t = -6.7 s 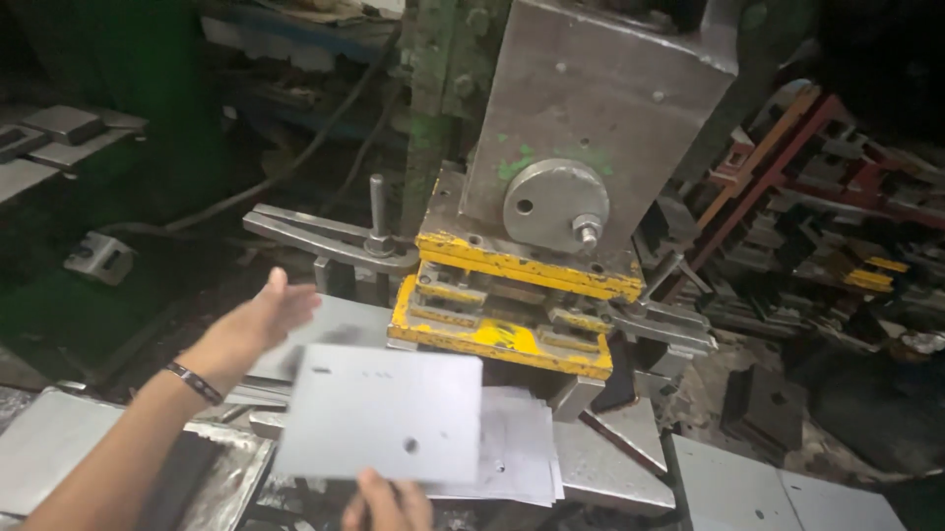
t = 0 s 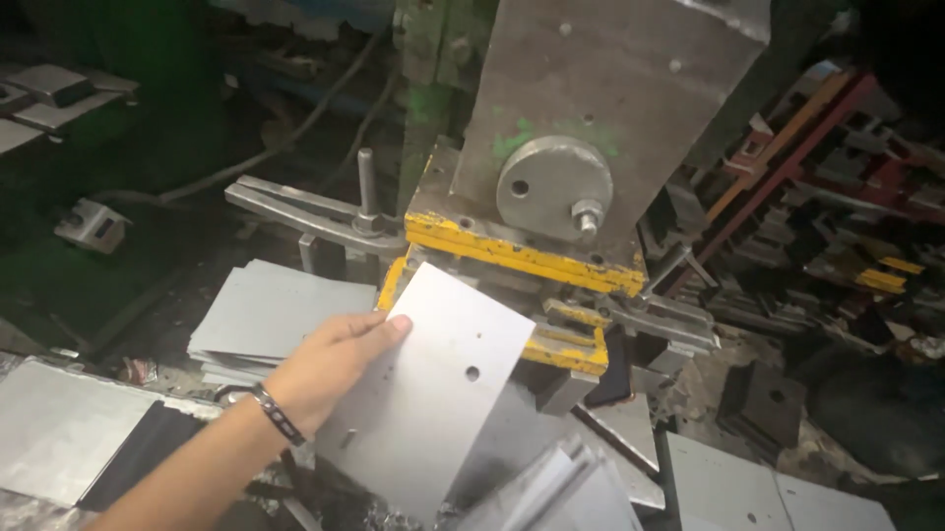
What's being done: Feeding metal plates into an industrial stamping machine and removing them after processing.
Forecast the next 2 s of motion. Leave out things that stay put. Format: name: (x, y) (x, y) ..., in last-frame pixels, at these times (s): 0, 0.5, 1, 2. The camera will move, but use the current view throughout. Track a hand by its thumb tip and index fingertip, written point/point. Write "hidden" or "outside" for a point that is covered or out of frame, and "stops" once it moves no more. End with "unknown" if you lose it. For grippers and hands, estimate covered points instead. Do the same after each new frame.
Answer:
bundle of punched metal plates: hidden hidden (518, 457) (478, 393)
grey metal plate: (428, 386) (459, 445) hidden hidden
left hand: (402, 322)/(424, 341) (470, 417)/(466, 439) (491, 449)/(486, 414) (461, 417)/(429, 339)

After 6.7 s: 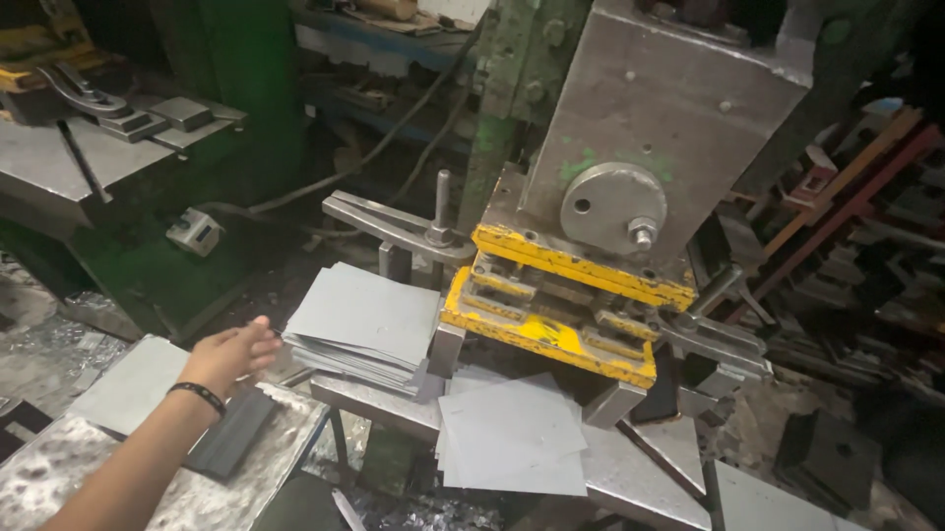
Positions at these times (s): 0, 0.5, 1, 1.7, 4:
grey metal plate: hidden (318, 321) (486, 417) (520, 445) (514, 440)
grey metal plate: (365, 313) (365, 313) (365, 313) (365, 313) (319, 298)
left hand: (262, 320)/(271, 334) (243, 337)/(241, 336) (416, 436)/(401, 418) (537, 408)/(518, 370) (234, 283)/(249, 309)

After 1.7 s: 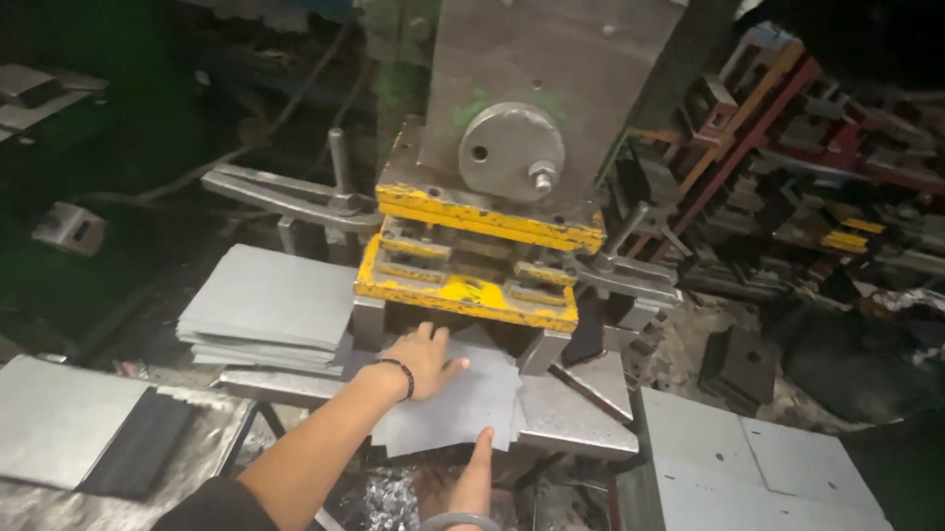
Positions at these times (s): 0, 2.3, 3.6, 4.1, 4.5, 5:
grey metal plate: (450, 401) (424, 397) (424, 397) (424, 397) (424, 397) hidden
grey metal plate: (272, 296) (208, 282) (467, 282) (467, 278) (470, 276) (447, 333)
left hand: (465, 363)/(445, 330) (99, 278)/(127, 306) (329, 326)/(302, 287) stops
right hand: (491, 432)/(445, 444) (438, 468)/(421, 462) (465, 280)/(463, 284) (469, 281)/(467, 291) (471, 277)/(467, 283) (450, 368)/(447, 369)

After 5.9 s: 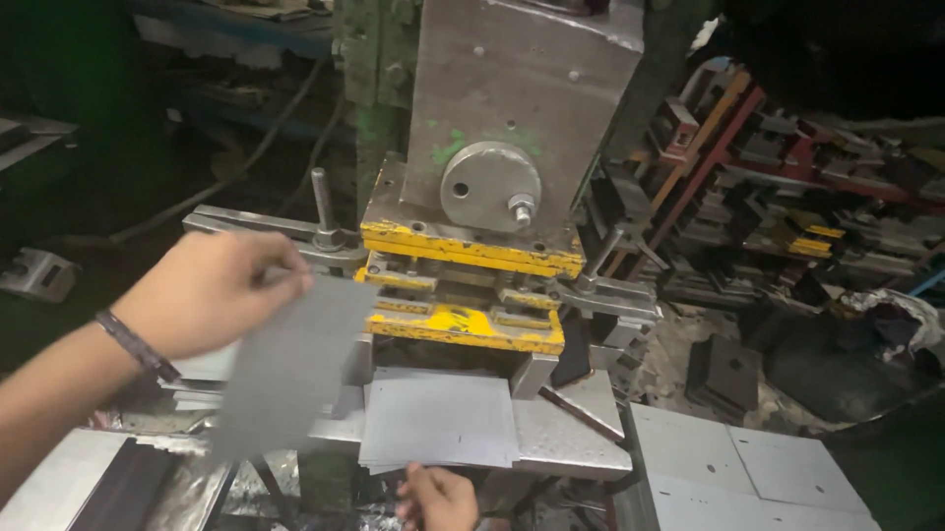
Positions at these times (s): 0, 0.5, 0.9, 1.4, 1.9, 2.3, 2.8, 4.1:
grey metal plate: (292, 369) (450, 337) (458, 297) (460, 299) (464, 303) (457, 336) (446, 421) (432, 422)
grey metal plate: hidden (251, 337) (251, 337) (251, 337) (249, 348) (248, 345) (274, 320) (463, 304)
left hand: (303, 298)/(293, 294) (368, 340)/(371, 335) (337, 325)/(348, 322) (299, 301)/(298, 293) (328, 410)/(314, 348) (327, 400)/(313, 348) (260, 299)/(270, 292) (312, 332)/(304, 319)
right hand: (412, 465)/(405, 492) (454, 381)/(441, 378) (451, 302)/(447, 303) (462, 303)/(453, 311) (460, 303)/(454, 306) (465, 369)/(462, 381) (441, 464)/(431, 494) (467, 305)/(456, 312)

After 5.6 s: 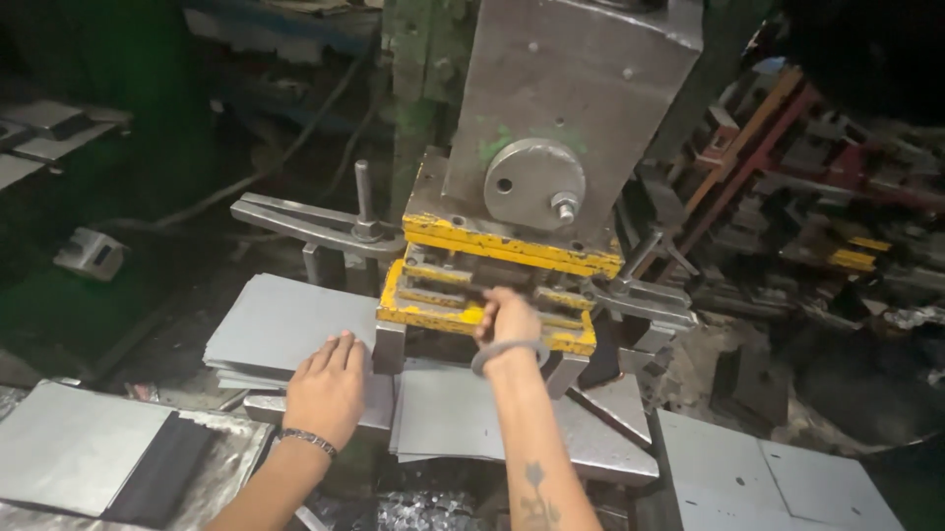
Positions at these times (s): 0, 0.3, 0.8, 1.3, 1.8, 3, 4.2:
grey metal plate: (495, 296) (487, 341) (478, 402) (481, 414) stops
grey metal plate: (291, 324) (293, 328) (305, 271) (289, 324) (411, 417) (499, 301) (499, 303)
left hand: (352, 375)/(353, 345) (359, 391)/(348, 354) (302, 294)/(302, 275) (298, 420)/(332, 365) (314, 331)/(326, 337) (364, 360)/(335, 314) (366, 395)/(336, 319)
right hand: (497, 293)/(495, 302) (492, 414)/(481, 423) (474, 454)/(462, 488) (465, 489)/(456, 510) (430, 478)/(419, 493) (504, 298)/(488, 307) (502, 302)/(488, 309)

